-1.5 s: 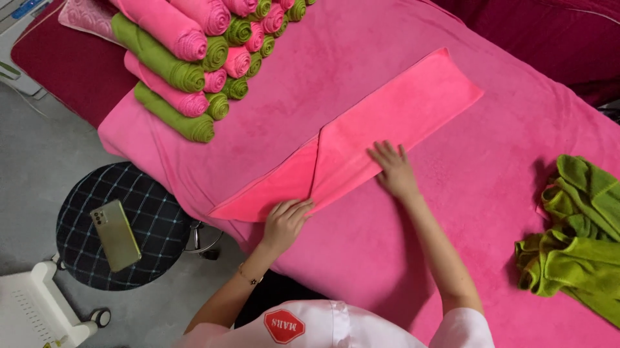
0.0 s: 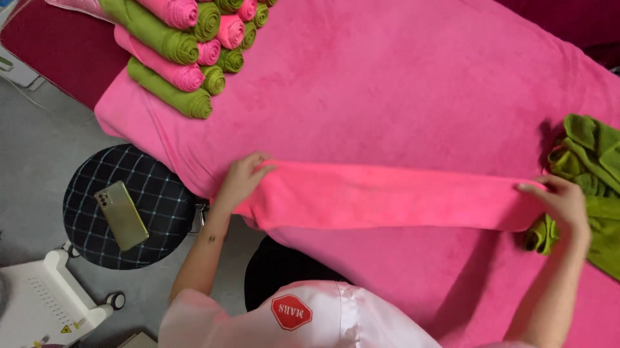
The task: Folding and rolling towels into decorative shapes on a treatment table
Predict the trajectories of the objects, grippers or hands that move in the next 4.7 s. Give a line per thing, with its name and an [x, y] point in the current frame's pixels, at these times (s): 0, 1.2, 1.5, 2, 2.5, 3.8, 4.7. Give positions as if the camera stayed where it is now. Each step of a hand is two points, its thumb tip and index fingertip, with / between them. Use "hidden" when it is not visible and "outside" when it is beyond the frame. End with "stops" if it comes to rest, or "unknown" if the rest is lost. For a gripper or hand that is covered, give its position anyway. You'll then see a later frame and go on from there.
coral pink towel: [387, 198] [369, 180] [366, 181] [370, 182] [370, 182] [357, 179] [367, 182]
left hand: [273, 167]/[270, 161] [233, 182]/[224, 190] [226, 175]/[213, 180] [344, 179]/[328, 153] [343, 181]/[326, 153] [257, 185]/[232, 165] [452, 147]/[461, 139]
right hand: [516, 186]/[523, 183] [495, 197]/[509, 194] [505, 197]/[523, 193] [354, 181]/[365, 159] [473, 153]/[492, 138] [497, 199]/[530, 198] [503, 212]/[506, 216]

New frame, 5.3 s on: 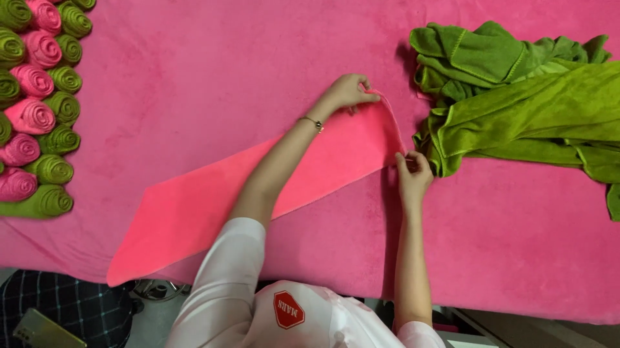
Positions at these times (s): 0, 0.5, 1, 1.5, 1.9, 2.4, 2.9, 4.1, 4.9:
coral pink towel: [271, 184] [249, 195] [243, 200] [242, 201] [242, 201] [242, 201] [247, 197] [252, 200] [271, 195]
left hand: [378, 100]/[369, 93] [292, 140]/[291, 130] [276, 140]/[282, 128] [336, 166]/[333, 126] [287, 162]/[276, 126] [280, 157]/[270, 128] [342, 138]/[360, 134] [327, 140]/[334, 132] [350, 123]/[354, 120]
right hand: [397, 154]/[405, 153] [323, 198]/[322, 192] [306, 207]/[305, 198] [324, 167]/[343, 147] [318, 196]/[356, 172] [292, 229]/[308, 200] [348, 175]/[359, 164] [346, 183]/[350, 172] [371, 164]/[375, 158]

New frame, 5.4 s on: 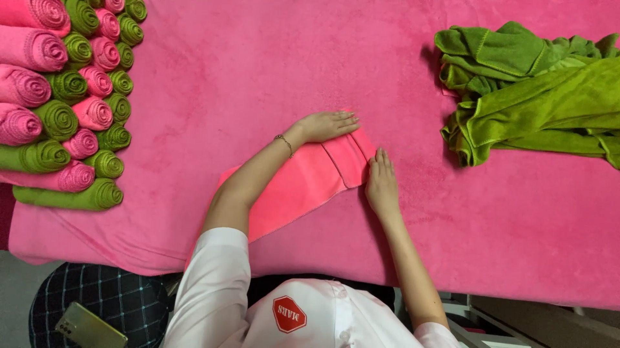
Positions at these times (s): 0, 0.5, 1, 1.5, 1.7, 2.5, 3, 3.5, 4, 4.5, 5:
coral pink towel: [293, 186] [290, 187] [302, 180] [308, 176] [306, 175] [313, 172] [315, 168] [308, 170] [317, 170] [324, 163] [322, 161]
left hand: [341, 130]/[355, 126] [349, 127]/[359, 122] [361, 113]/[362, 110] [343, 121]/[359, 116] [332, 125]/[352, 118] [353, 118]/[354, 113] [343, 119]/[347, 115] [335, 133]/[343, 120] [342, 118]/[352, 112] [335, 123]/[355, 104] [328, 133]/[334, 123]
right hand: [375, 173]/[371, 159] [367, 167]/[377, 148] [378, 154]/[386, 147] [378, 160]/[386, 153] [373, 173]/[378, 157] [371, 159]/[382, 150] [375, 157]/[376, 144] [363, 162]/[374, 148] [365, 162]/[374, 143] [369, 153]/[376, 140] [365, 161]/[378, 145]

